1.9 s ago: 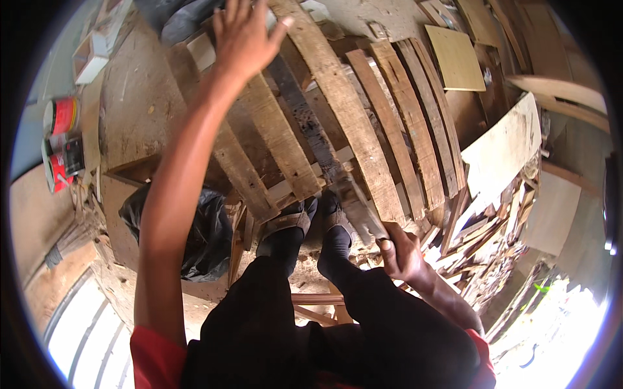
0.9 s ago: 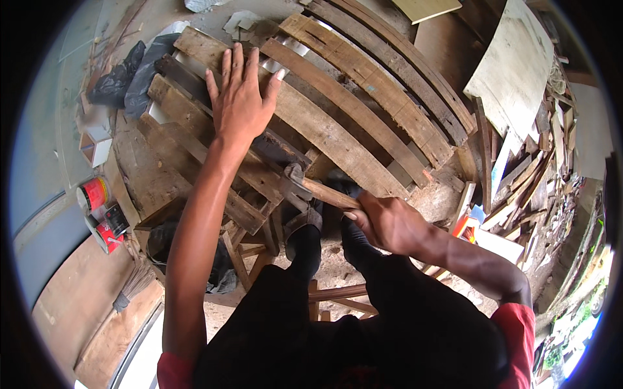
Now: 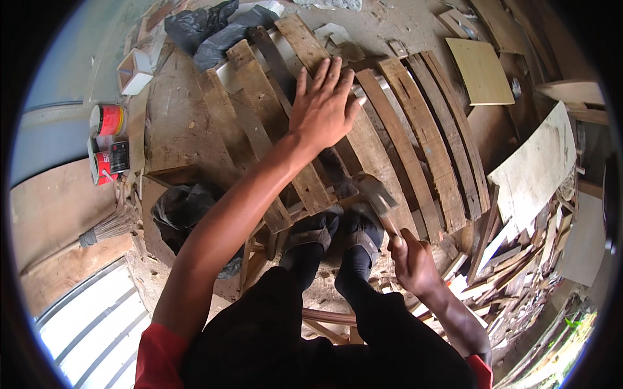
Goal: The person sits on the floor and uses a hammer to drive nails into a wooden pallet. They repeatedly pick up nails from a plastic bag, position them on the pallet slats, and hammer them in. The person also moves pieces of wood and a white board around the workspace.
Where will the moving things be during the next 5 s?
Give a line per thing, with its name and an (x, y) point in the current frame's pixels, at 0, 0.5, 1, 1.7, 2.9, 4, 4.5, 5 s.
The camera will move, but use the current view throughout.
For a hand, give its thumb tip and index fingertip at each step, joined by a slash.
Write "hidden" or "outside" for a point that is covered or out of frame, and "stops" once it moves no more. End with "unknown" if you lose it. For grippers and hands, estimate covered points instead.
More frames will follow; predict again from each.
claw hammer with wooden handle: (384, 209) (396, 194) (401, 196) (422, 178) (427, 175) (401, 166) (437, 141) (438, 150)
left hand: (359, 98)/(348, 67) (310, 72)/(278, 56) (315, 75)/(273, 69) (336, 108)/(296, 81) (338, 115)/(305, 81) (327, 117)/(293, 86) (332, 147)/(326, 134) (324, 168)/(313, 125)
right hand: (392, 239)/(397, 241) (402, 221)/(398, 238) (404, 223)/(403, 238) (420, 209)/(426, 213) (422, 208)/(422, 214) (407, 205)/(421, 196) (420, 189)/(436, 169) (376, 195)/(394, 169)

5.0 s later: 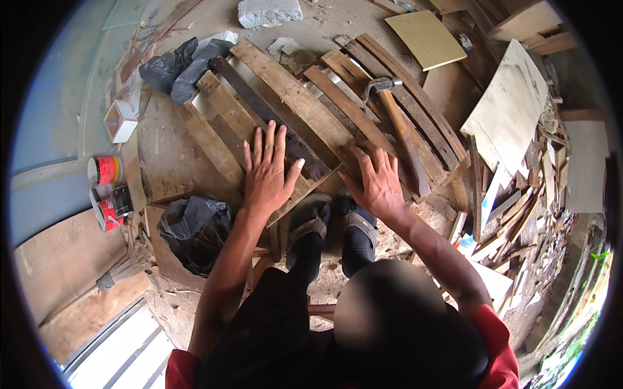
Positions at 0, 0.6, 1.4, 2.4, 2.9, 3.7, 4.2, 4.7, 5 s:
claw hammer with wooden handle: (394, 117) (423, 117) (436, 222) stops
left hand: (299, 162)/(280, 127) (281, 145)/(272, 133) (280, 176)/(264, 148) (155, 2)/(238, 17) outside/(347, 56) (286, 149)/(259, 125) unknown
right hand: (351, 174)/(359, 145) (426, 149)/(436, 147) (360, 166)/(370, 137) unknown

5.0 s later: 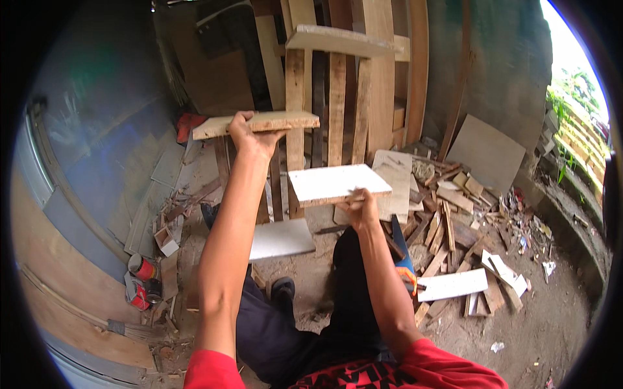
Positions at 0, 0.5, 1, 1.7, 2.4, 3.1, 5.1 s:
slatted wooden pallet shelf: (302, 141) (287, 146) (282, 169) (199, 142) (83, 76) (43, 98) hidden
left hand: (248, 112)/(257, 110) (239, 151)/(243, 139) (242, 185)/(246, 178) (119, 176)/(134, 177) unknown
right hand: (360, 186)/(350, 183) (356, 157)/(340, 171) (346, 130)/(340, 138) (279, 48)/(284, 69) (127, 25)/(122, 35) unknown

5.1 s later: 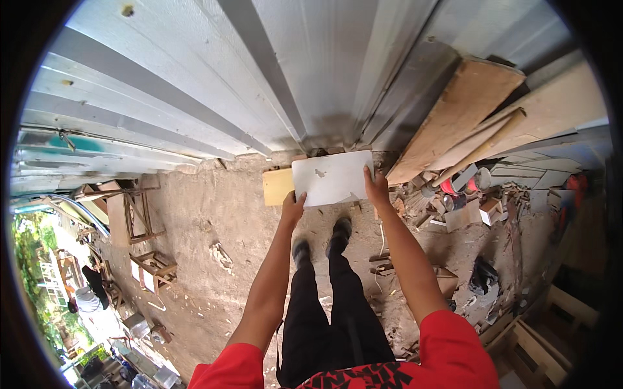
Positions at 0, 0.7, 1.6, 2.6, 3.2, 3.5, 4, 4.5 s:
slatted wooden pallet shelf: (321, 180) (325, 150) (336, 157) stops
left hand: (305, 191)/(301, 190) (304, 152)/(298, 149) (359, 279)/(363, 272) (441, 368)/(437, 366) (465, 381)/(461, 380) (464, 386)/(459, 385) (453, 336)/(451, 333) (455, 306)/(459, 298)
right hand: (364, 166)/(366, 170) (377, 130)/(382, 137) (375, 330)/(363, 320) outside/(404, 385) outside outside (450, 352)/(446, 349) (436, 305)/(431, 303)

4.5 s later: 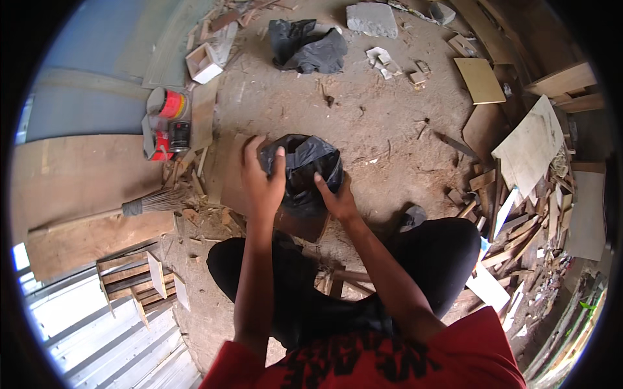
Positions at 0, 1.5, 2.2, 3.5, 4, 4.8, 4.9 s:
black plastic bag of nails: (302, 173) (377, 141) stops
low brown wooden bench: (263, 190) (327, 162) stops
white rectangular board with nails: (516, 314) (516, 314) (516, 314) (516, 314) (512, 303) (537, 289) (535, 290)
left hand: (282, 152)/(264, 141) (430, 180)/(414, 155) (560, 346)/(567, 330) (516, 291)/(525, 279) (514, 273)/(518, 263) (520, 278)/(524, 269) (519, 271)/(523, 262)
right hand: (320, 179)/(341, 174) (443, 163)/(435, 155) (550, 364)/(553, 354) (498, 299)/(494, 301) (512, 288)/(506, 289) (522, 280)/(518, 277) (516, 278)/(513, 274)

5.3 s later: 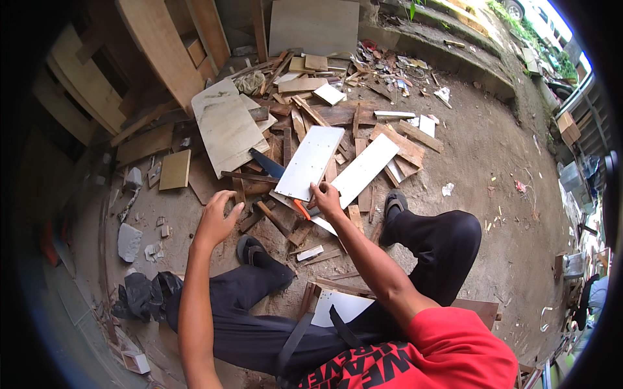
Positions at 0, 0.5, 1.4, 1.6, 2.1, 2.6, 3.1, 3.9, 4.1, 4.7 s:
claw hammer with wooden handle: (275, 222) (275, 222) (275, 222) (275, 222) (275, 222) (275, 222) (275, 222) (275, 222) (264, 212) (264, 222)
black plastic bag of nails: (165, 292) (165, 292) (165, 292) (165, 292) (165, 292) (177, 292) (120, 298) (154, 293) stops
white rectangular board with nails: (311, 162) (170, 235) (132, 326) (165, 322) (148, 266) (129, 255) (142, 242) (193, 312) stops
left hand: (239, 204)/(232, 193) (187, 211)/(192, 204) (144, 321)/(139, 306) (176, 315)/(173, 305) (194, 292)/(163, 314) (188, 292)/(170, 293) (118, 296)/(116, 300) (190, 307)/(178, 303) (175, 304)/(167, 302) (225, 297)/(183, 278)
right hand: (310, 183)/(312, 189) (222, 223)/(209, 214) (156, 260)/(155, 269) (189, 273)/(187, 277) (182, 244)/(181, 245) (160, 235)/(163, 236) (175, 233)/(175, 235) (221, 263)/(223, 257) (260, 224)/(267, 212) (260, 231)/(267, 232)

